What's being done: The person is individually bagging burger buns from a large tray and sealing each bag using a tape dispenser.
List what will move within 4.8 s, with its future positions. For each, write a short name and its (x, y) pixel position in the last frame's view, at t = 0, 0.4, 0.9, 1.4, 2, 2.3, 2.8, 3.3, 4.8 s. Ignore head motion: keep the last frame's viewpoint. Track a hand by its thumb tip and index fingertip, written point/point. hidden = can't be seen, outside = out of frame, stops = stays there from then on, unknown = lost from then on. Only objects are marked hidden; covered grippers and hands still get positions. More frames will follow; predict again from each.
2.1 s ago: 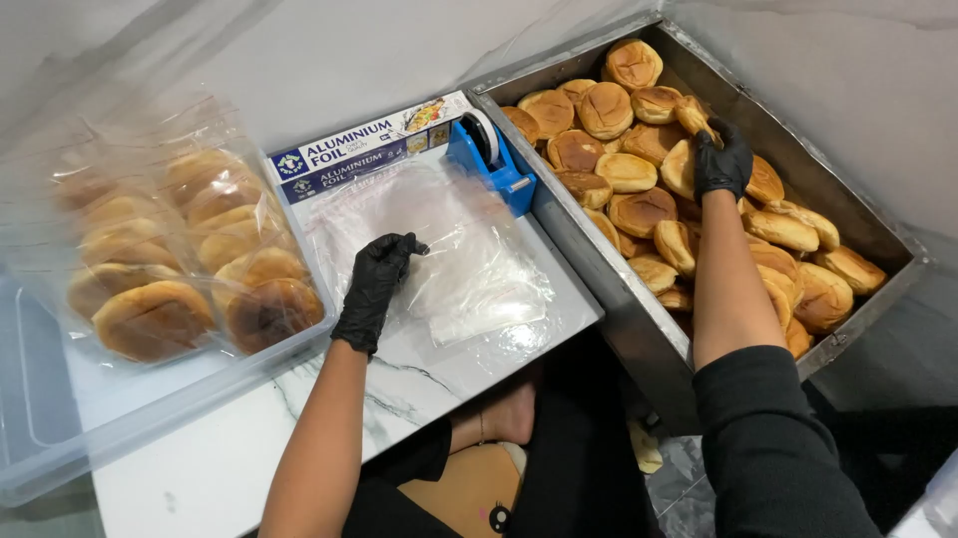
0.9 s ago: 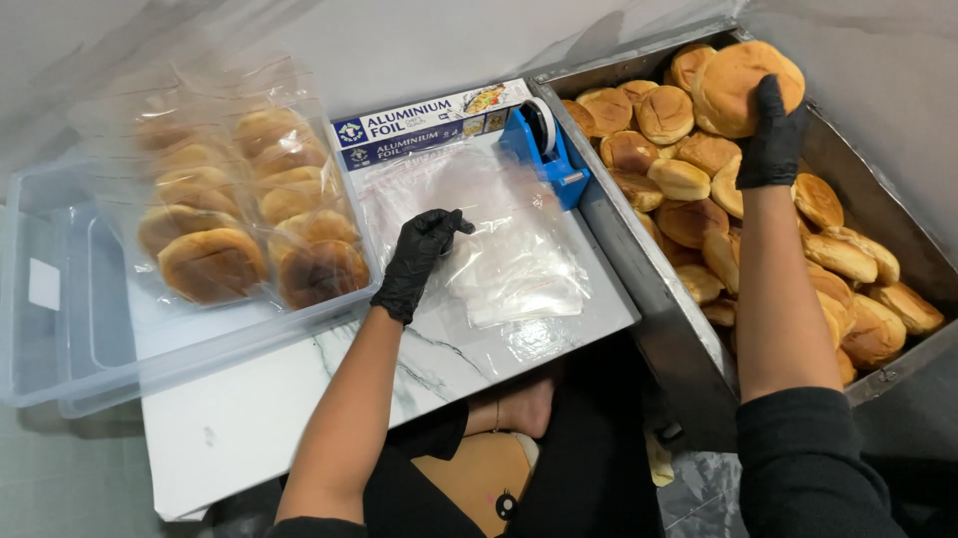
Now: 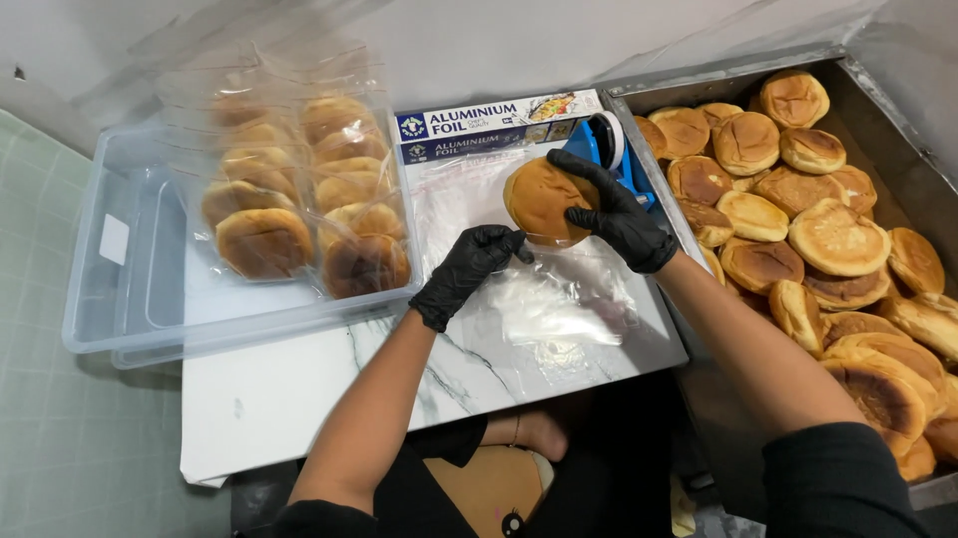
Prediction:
golden burger bun: (551, 200) (548, 215) (550, 221) (554, 248) (542, 256) (540, 271) (561, 213) (539, 205) (550, 190)
clear plastic bag: (554, 284) (553, 286) (551, 278) (549, 281) (544, 283) (540, 289) (542, 226) (539, 210) (554, 186)
left hand: (518, 236)/(517, 248) (517, 231)/(515, 244) (508, 227)/(510, 240) (503, 225)/(502, 236) (501, 221)/(499, 234) (507, 225)/(503, 236) (440, 197)/(473, 190) (499, 220)/(506, 198) (531, 243)/(524, 216)
right hand: (564, 205)/(563, 152) (552, 225)/(550, 171) (549, 225)/(549, 175) (561, 222)/(538, 212) (543, 257)/(527, 213) (543, 259)/(530, 228) (578, 193)/(579, 165) (577, 192)/(575, 170) (550, 221)/(553, 198)

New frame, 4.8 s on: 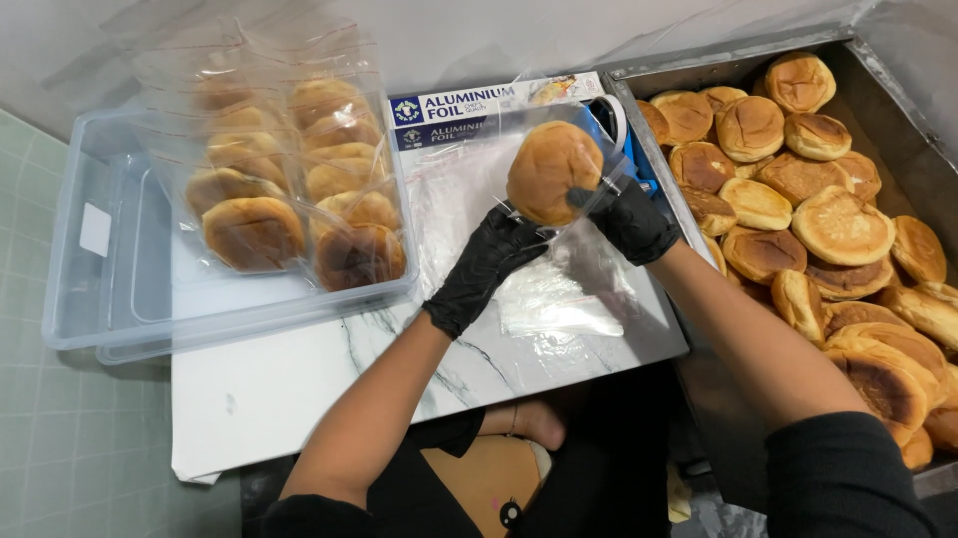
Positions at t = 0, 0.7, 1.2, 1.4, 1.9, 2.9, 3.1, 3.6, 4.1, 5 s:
golden burger bun: (554, 173) (528, 194) (527, 194) (542, 176) (525, 181) (528, 192) (542, 172) (531, 197) (525, 209) (497, 197)
clear plastic bag: (558, 169) (541, 179) (542, 184) (557, 170) (546, 175) (552, 185) (562, 174) (559, 196) (553, 198) (529, 187)
left hand: (533, 229)/(526, 200) (555, 257)/(544, 247) (558, 272)/(553, 268) (546, 249)/(538, 222) (541, 243)/(513, 205) (556, 276)/(553, 252) (503, 215)/(494, 189) (524, 223)/(508, 189) (532, 227)/(516, 192) (472, 196)/(475, 190)
right hand: (553, 206)/(557, 182) (549, 223)/(542, 197) (520, 226)/(535, 194) (537, 206)/(549, 183) (566, 198)/(563, 181) (556, 213)/(547, 167) (575, 193)/(571, 158) (569, 204)/(558, 179) (570, 193)/(559, 170) (646, 143)/(580, 147)

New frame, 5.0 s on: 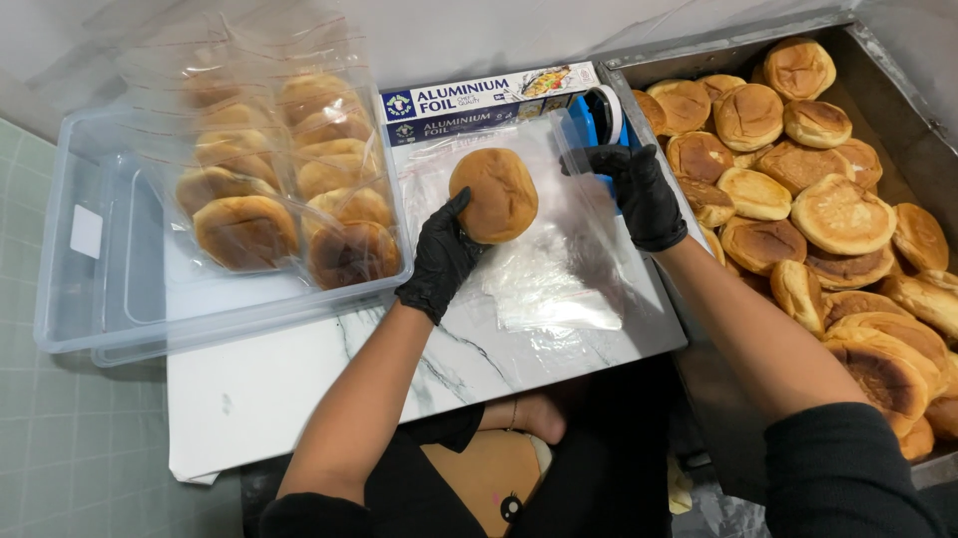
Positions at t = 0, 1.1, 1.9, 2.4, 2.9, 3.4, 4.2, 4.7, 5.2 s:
golden burger bun: (493, 194) (490, 176) (502, 183) (525, 187) (542, 189) (528, 216) (524, 214) (514, 219) (516, 218)
clear plastic bag: (524, 184) (511, 148) (525, 156) (544, 162) (554, 165) (534, 194) (529, 190) stops
left hand: (467, 193)/(470, 187) (467, 191)/(468, 176) (484, 199)/(479, 181) (469, 186)/(477, 162) (454, 179)/(484, 169) (485, 196)/(478, 183) (465, 187)/(464, 197) (454, 186)/(458, 195) (457, 189)/(459, 195)
right hand: (641, 137)/(575, 142) (592, 160)/(585, 143) (549, 205)/(530, 183) (554, 213)/(564, 177) (608, 159)/(572, 159) (565, 199)/(541, 173) (576, 183)/(539, 176) (553, 203)/(550, 172) (549, 219)/(530, 185)

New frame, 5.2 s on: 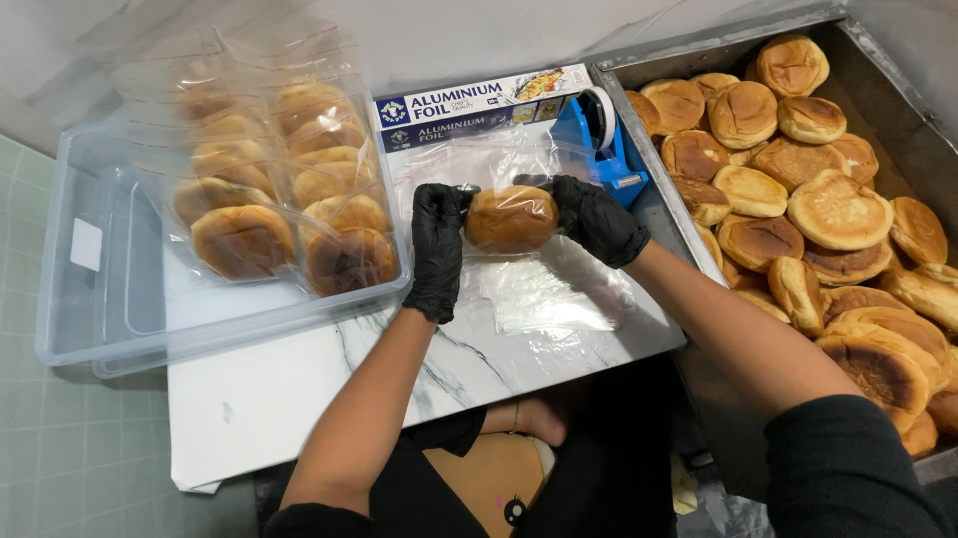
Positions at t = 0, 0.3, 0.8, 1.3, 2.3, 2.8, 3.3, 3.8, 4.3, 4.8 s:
golden burger bun: (512, 220) (516, 220) (516, 221) (518, 222) (500, 217) (494, 212) (517, 225) (547, 191) stops
clear plastic bag: (518, 194) (520, 192) (523, 195) (522, 194) (500, 190) (491, 184) (518, 196) (557, 162) stops
left hand: (453, 192)/(455, 198) (458, 190)/(457, 197) (484, 193)/(498, 178) (477, 188)/(498, 177) (455, 178)/(474, 169) (438, 179)/(455, 166) (468, 186)/(485, 172) (495, 207)/(496, 203) (489, 206)/(496, 215) (476, 200)/(475, 193)
right hand: (546, 220)/(525, 187) (535, 218)/(540, 166) (555, 221)/(527, 180) (547, 212)/(535, 178) (542, 212)/(546, 202) (542, 218)/(549, 208) (546, 212)/(534, 178) (552, 191)/(561, 164) (554, 191)/(565, 157) (558, 196)/(568, 158)

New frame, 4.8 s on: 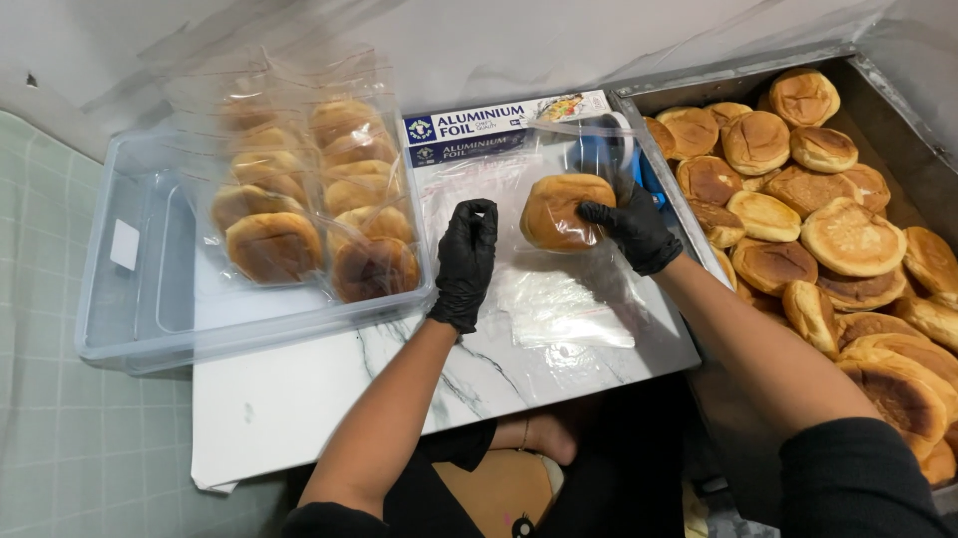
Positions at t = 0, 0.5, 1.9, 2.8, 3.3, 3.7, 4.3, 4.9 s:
golden burger bun: (567, 212) (545, 227) (538, 217) (517, 210) (507, 222) stops
clear plastic bag: (575, 184) (540, 201) (540, 189) (503, 185) (491, 197) (498, 202) stops
left hand: (495, 215)/(495, 208) (528, 241)/(515, 219) (511, 221)/(502, 210) (511, 234)/(507, 211) (499, 233)/(497, 216) (500, 238)/(504, 219) stops
right hand: (574, 213)/(583, 178) (562, 210)/(569, 183) (551, 229)/(559, 213) (512, 303)/(511, 240) (537, 249)/(531, 190) (570, 214)/(561, 199) (564, 215)/(560, 221) (542, 240)/(547, 226)

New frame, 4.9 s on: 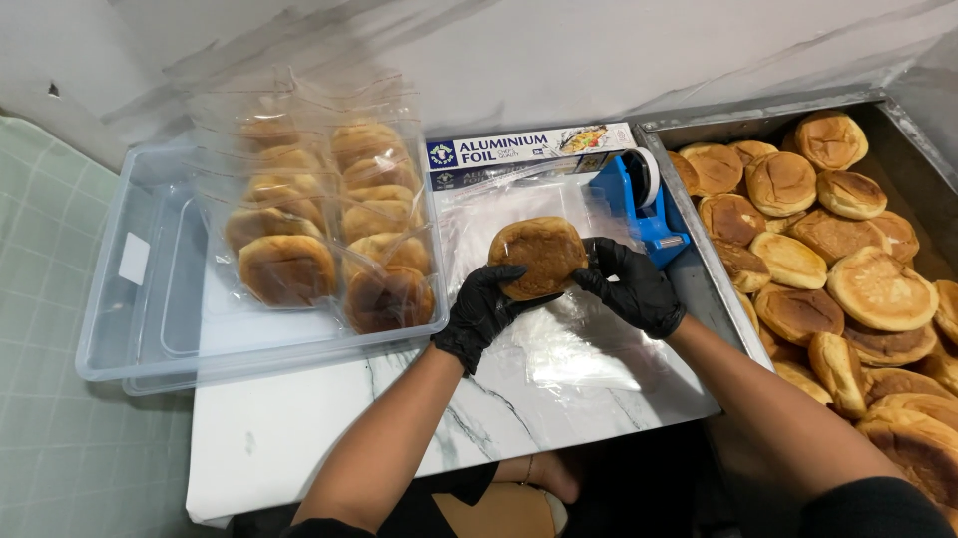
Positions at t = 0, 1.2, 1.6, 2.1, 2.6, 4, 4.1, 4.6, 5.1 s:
left hand: (522, 268)/(525, 251) (521, 268)/(523, 248) (523, 268)/(524, 249) (525, 264)/(527, 247) (525, 265)/(525, 251) (525, 260)/(528, 249) (524, 261)/(526, 249) (521, 259)/(524, 250) (515, 246)/(522, 244)
right hand: (571, 273)/(577, 259) (576, 269)/(577, 261) (574, 268)/(576, 262) (578, 265)/(577, 260) (582, 265)/(579, 257) (582, 264)/(578, 256) (582, 263)/(579, 256) (580, 263)/(579, 257) (588, 250)/(585, 252)

